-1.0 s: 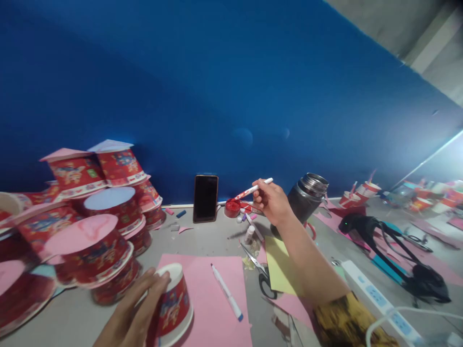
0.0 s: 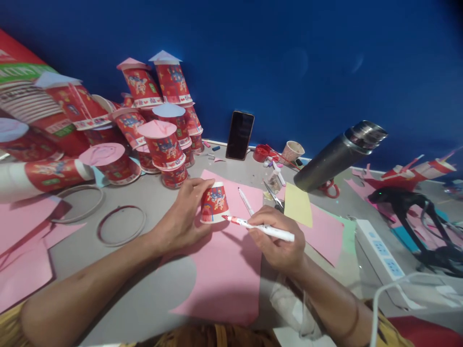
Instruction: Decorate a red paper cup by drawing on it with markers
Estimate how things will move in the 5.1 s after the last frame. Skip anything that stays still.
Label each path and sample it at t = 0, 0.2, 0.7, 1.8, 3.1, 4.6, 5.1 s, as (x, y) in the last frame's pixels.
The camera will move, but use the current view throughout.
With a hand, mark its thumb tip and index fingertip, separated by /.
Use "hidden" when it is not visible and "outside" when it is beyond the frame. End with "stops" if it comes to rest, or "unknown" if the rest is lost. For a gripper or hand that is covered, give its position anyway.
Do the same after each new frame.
white marker with red tip: (257, 228) (253, 232) stops
left hand: (222, 222)/(217, 183) (218, 221)/(215, 182) (210, 220)/(217, 183) (205, 220)/(219, 184) (208, 221)/(219, 184) (214, 222)/(218, 185) (216, 222)/(220, 186)
right hand: (252, 228)/(246, 228) (246, 231)/(241, 233) (243, 231)/(235, 232) stops

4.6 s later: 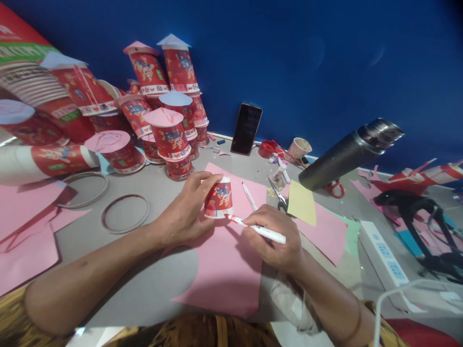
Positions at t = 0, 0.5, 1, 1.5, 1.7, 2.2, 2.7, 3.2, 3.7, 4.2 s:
white marker with red tip: (254, 227) (255, 228) (256, 229) (260, 226) (260, 225) (262, 224) (260, 226) (259, 226) (260, 226) (266, 216)
left hand: (218, 215)/(224, 178) (219, 215)/(225, 179) (220, 216)/(225, 179) (221, 216)/(228, 179) (217, 213)/(226, 180) (220, 214)/(224, 180) (222, 215)/(226, 180) (222, 216)/(224, 180) (219, 214)/(226, 180) (209, 208)/(222, 177)
right hand: (246, 226)/(241, 228) (248, 226)/(242, 228) (246, 227)/(242, 229) (250, 223)/(247, 227) (251, 222)/(248, 225) (253, 221)/(249, 225) (251, 223)/(248, 228) (251, 223)/(247, 228) (252, 222)/(247, 226) (259, 216)/(255, 219)

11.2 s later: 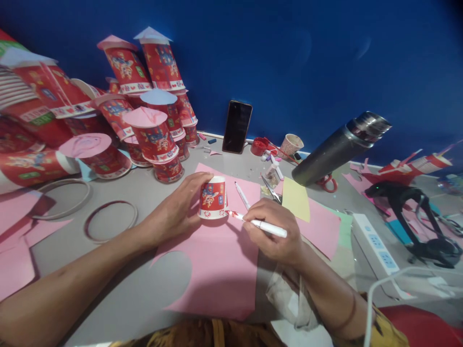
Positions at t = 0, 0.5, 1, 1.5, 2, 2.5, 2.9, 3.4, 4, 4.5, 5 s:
red printed paper cup: (213, 198) (213, 198) (212, 192) (225, 199) (223, 192) (215, 196) (216, 199) stops
white marker with red tip: (255, 223) (254, 223) (261, 212) (257, 212) (273, 212) (257, 228) (251, 230) (251, 230) (251, 233) stops
left hand: (212, 208)/(218, 179) (213, 208)/(218, 179) (210, 210)/(207, 171) (219, 222)/(218, 179) (218, 206)/(227, 172) (217, 210)/(223, 176) (221, 213)/(226, 179) stops
right hand: (246, 220)/(244, 228) (245, 222)/(242, 227) (251, 214)/(244, 212) (249, 213)/(243, 209) (264, 208)/(257, 209) (247, 227)/(242, 230) (242, 229)/(237, 231) (241, 229)/(235, 231) (240, 233)/(234, 234) (242, 232)/(237, 235) (239, 234)/(234, 236)

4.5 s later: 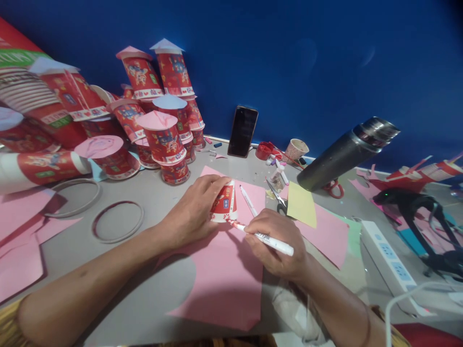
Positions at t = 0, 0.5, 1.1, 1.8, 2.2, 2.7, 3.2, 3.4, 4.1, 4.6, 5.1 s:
white marker with red tip: (260, 237) (258, 238) (262, 233) (258, 235) (257, 236) (275, 226) stops
right hand: (249, 235)/(244, 237) (246, 236)/(241, 239) (252, 232)/(247, 235) (247, 236)/(244, 238) (247, 235)/(243, 238) (263, 222)/(260, 228) (260, 227)/(256, 229) (260, 226)/(256, 229) stops

